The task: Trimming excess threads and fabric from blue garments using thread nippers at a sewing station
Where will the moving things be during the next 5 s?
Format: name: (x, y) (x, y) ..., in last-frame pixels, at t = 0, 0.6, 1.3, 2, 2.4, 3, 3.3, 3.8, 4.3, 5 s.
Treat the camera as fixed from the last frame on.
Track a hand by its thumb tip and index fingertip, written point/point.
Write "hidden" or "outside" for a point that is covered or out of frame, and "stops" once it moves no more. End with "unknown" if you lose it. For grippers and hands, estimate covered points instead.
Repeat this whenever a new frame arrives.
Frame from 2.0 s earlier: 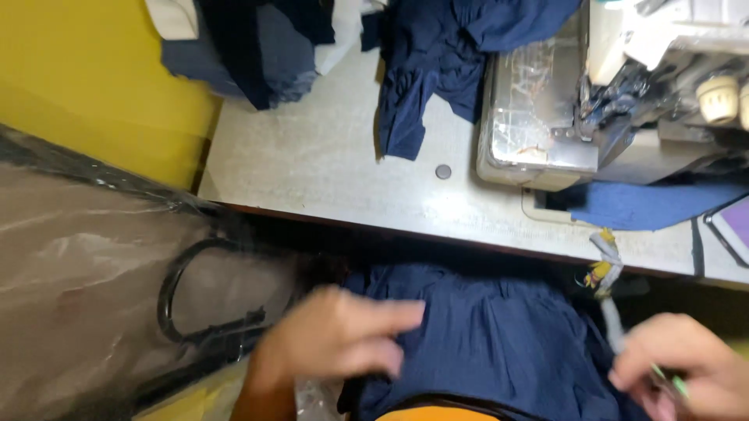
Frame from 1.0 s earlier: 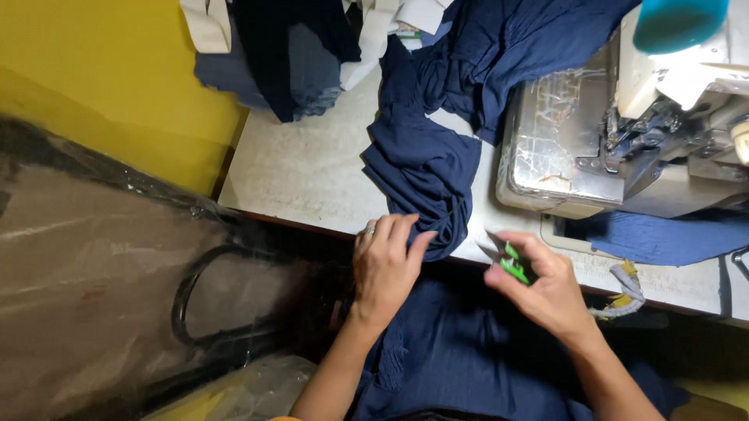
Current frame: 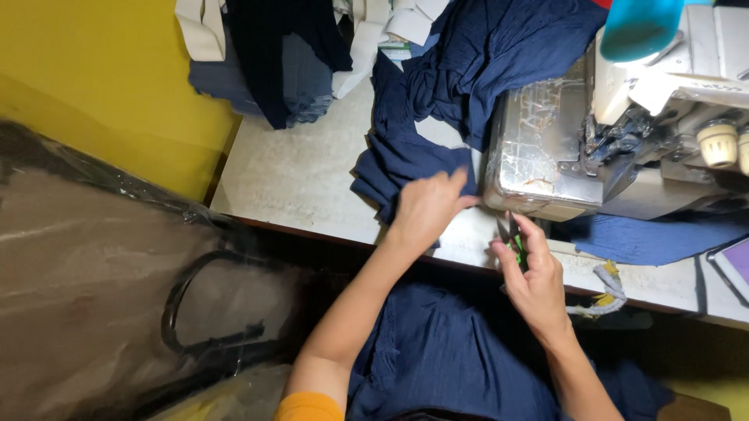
green thread nippers: (513, 241) (448, 233) (673, 355) (484, 373) (485, 358) (402, 248) (448, 210) (438, 224) (473, 297) outside
navy blue garment: (404, 158) (386, 228) (496, 288) (433, 348) (433, 348) (433, 348) (433, 348) (433, 348) hidden hidden
navy blue garment: (468, 76) (468, 76) (468, 76) (443, 101) (376, 197) (379, 230) (384, 227) (379, 223) (490, 279) (445, 368)
navy blue garment: hidden hidden hidden hidden hidden (433, 126) (433, 126) (433, 126) (433, 126) (449, 125)
left hand: (469, 198)/(461, 177) (428, 281)/(431, 276) (366, 279)/(375, 257) (456, 172)/(460, 174) (392, 274)/(391, 262) (365, 297)/(366, 288) (395, 268)/(378, 237) (411, 250)/(412, 247) (334, 256)/(347, 242) (475, 170)/(446, 153)
right hand: (499, 245)/(513, 215) (468, 241)/(458, 231) (609, 344)/(618, 342) (456, 367)/(465, 379) (453, 361)/(459, 347) (413, 253)/(415, 245) (460, 221)/(453, 204) (426, 248)/(431, 202) (619, 317)/(610, 313) outside

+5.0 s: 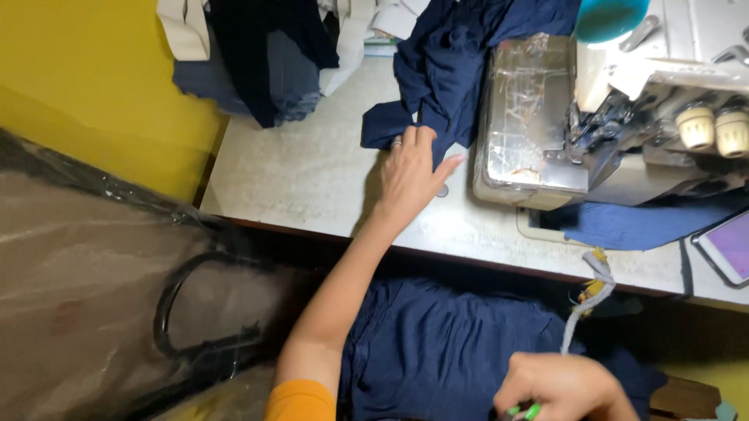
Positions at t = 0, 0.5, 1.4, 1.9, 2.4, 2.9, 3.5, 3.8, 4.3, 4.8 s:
green thread nippers: (523, 410) (529, 229) (427, 256) (441, 245) (466, 225) (439, 224) (598, 262) (568, 242) (496, 195) (449, 217)
navy blue garment: (433, 117) (428, 146) (393, 208) (390, 207) (386, 229) (375, 234) (457, 236) (452, 350) (432, 336) (432, 336)
navy blue garment: hidden hidden (405, 109) (405, 109) (405, 109) (405, 109) (405, 109) (405, 109) (408, 124) (386, 162)
left hand: (460, 161)/(432, 145) (422, 223)/(425, 214) (385, 256)/(390, 251) (403, 256)/(387, 228) (389, 267)/(402, 252) (374, 281)/(397, 262) (332, 250)/(339, 233) (378, 412)/(394, 380) (455, 213)/(448, 193) (341, 201)/(329, 196)
right hand: outside/(531, 418) (501, 260)/(510, 209) (425, 264)/(435, 249) (437, 254)/(444, 237) (456, 232)/(468, 214) (435, 236)/(443, 219) (560, 271)/(559, 253) (647, 414)/outside (461, 189)/(452, 195) (423, 224)/(445, 190)

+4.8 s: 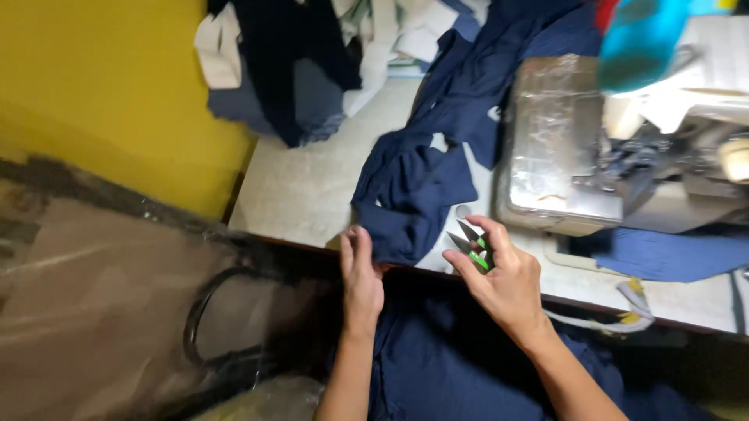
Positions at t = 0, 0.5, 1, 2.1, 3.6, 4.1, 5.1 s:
green thread nippers: (474, 248) (443, 257) (478, 247) (458, 251) outside (503, 270) (516, 281)
navy blue garment: (410, 193) (382, 217) (389, 205) (376, 251) hidden hidden hidden
navy blue garment: hidden (450, 104) (450, 104) (450, 104) (450, 104) (433, 199) (421, 186)
left hand: (365, 227)/(352, 220) (391, 277)/(387, 255) (421, 236)/(408, 209) (416, 291)/(409, 286) (449, 285)/(429, 279) (439, 262)/(436, 259) (456, 209)/(461, 206)
right hand: (447, 254)/(470, 220) (443, 261)/(446, 242) (462, 254)/(478, 231) (454, 259)/(463, 241) outside/(528, 409) (487, 285)/(505, 249) (500, 283)/(521, 265)

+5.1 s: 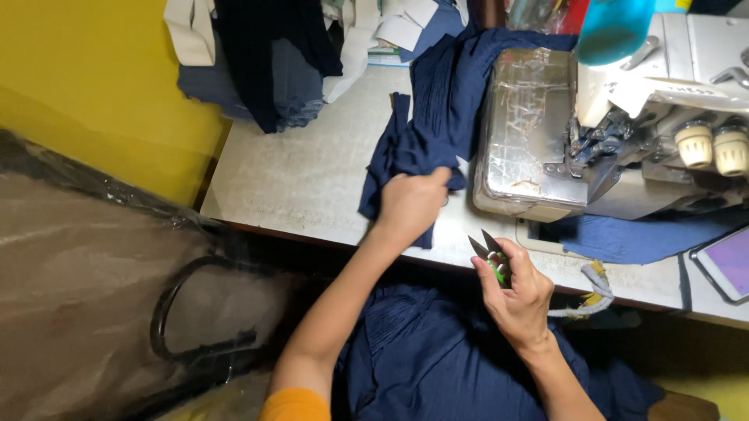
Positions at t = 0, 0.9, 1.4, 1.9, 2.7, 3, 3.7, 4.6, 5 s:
green thread nippers: (494, 258) (436, 238) (626, 302) (590, 297) (469, 237) (430, 228) (401, 238) (458, 207) (451, 205)
navy blue garment: (404, 164) (378, 232) (470, 272) (417, 327) stops
navy blue garment: (451, 94) (451, 94) (451, 94) (451, 94) (393, 119) (363, 172) (360, 186) (363, 186) (355, 188)
left hand: (436, 191)/(441, 187) (374, 291)/(390, 280) (330, 281)/(333, 256) (420, 275)/(430, 239) (377, 182)/(359, 172) (389, 236)/(375, 234) (393, 254)/(362, 236) (416, 239)/(416, 222) (387, 233)/(401, 225)
right hand: (478, 261)/(498, 242) (430, 247)/(439, 232) (591, 323)/(589, 301) (563, 302)/(568, 319) (445, 230)/(448, 223) (421, 237)/(430, 213) (401, 243)/(406, 229) (445, 212)/(459, 191) (441, 213)/(452, 191)

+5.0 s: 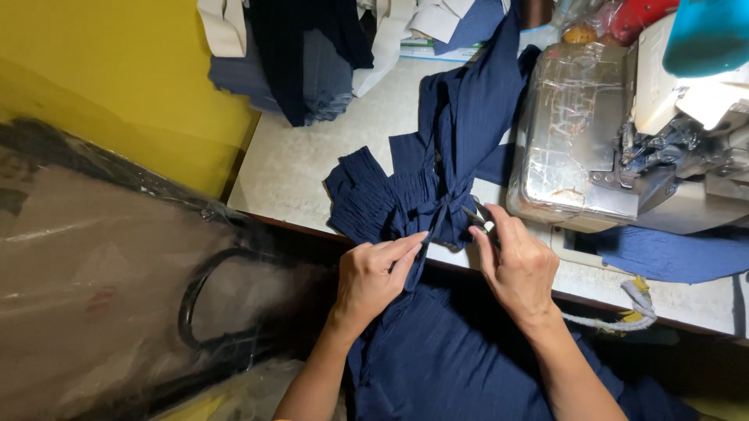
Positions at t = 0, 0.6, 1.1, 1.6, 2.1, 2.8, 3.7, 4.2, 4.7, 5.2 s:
green thread nippers: (483, 220) (475, 242) (549, 264) (655, 296) (532, 231) (473, 185) (414, 213) (420, 213) (669, 340) outside
navy blue garment: (386, 205) (396, 212) (501, 304) (449, 367) (449, 367) (449, 367) (449, 367) (449, 367) hidden hidden
navy blue garment: (474, 99) (474, 99) (474, 99) (474, 99) (468, 130) (449, 141) (423, 170) (425, 176) (469, 308) (520, 380)
left hand: (415, 247)/(430, 240) (420, 256)/(432, 249) (368, 324)/(378, 312) (438, 236)/(456, 233) (423, 149)/(426, 140) (372, 231)/(376, 210) (367, 259)/(370, 243) (360, 262)/(373, 236) (325, 274)/(348, 279) (359, 420)/outside
right hand: (471, 228)/(486, 206) (446, 255)/(460, 213) (611, 309)/(631, 315) (599, 299)/(603, 302) (504, 215)/(506, 211) (469, 173)/(482, 116) (416, 227)/(420, 209) (435, 224)/(428, 206) (635, 346)/(643, 343) outside

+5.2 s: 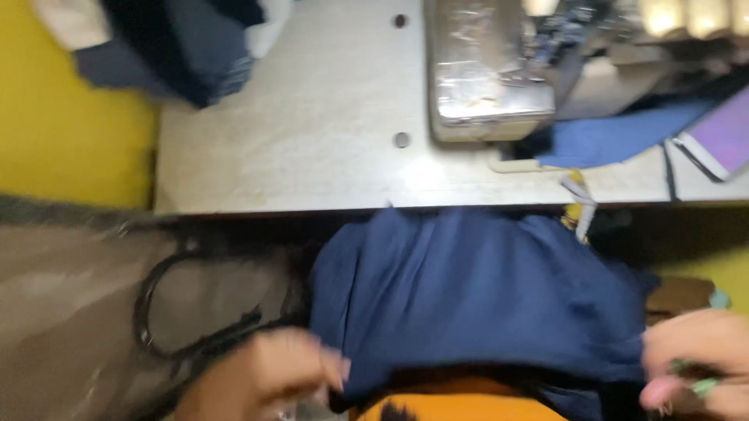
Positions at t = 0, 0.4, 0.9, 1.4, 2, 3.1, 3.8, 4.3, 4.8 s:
green thread nippers: (695, 379) outside (631, 152) stops
navy blue garment: (480, 298) (465, 270) stops
left hand: (319, 381)/(343, 377) (503, 363)/(529, 317) (533, 344)/(572, 355) (553, 386)/(586, 376) (398, 328)/(411, 287) (347, 233)/(336, 255) (552, 405)/(564, 403) unknown
right hand: (652, 394)/(658, 372) (730, 202)/outside (628, 157)/(668, 134) (499, 327)/(472, 279) (565, 344)/(557, 284) (499, 277)/(551, 235) (611, 234)/(607, 216) (579, 343)/(588, 300) (620, 333)/(598, 313)

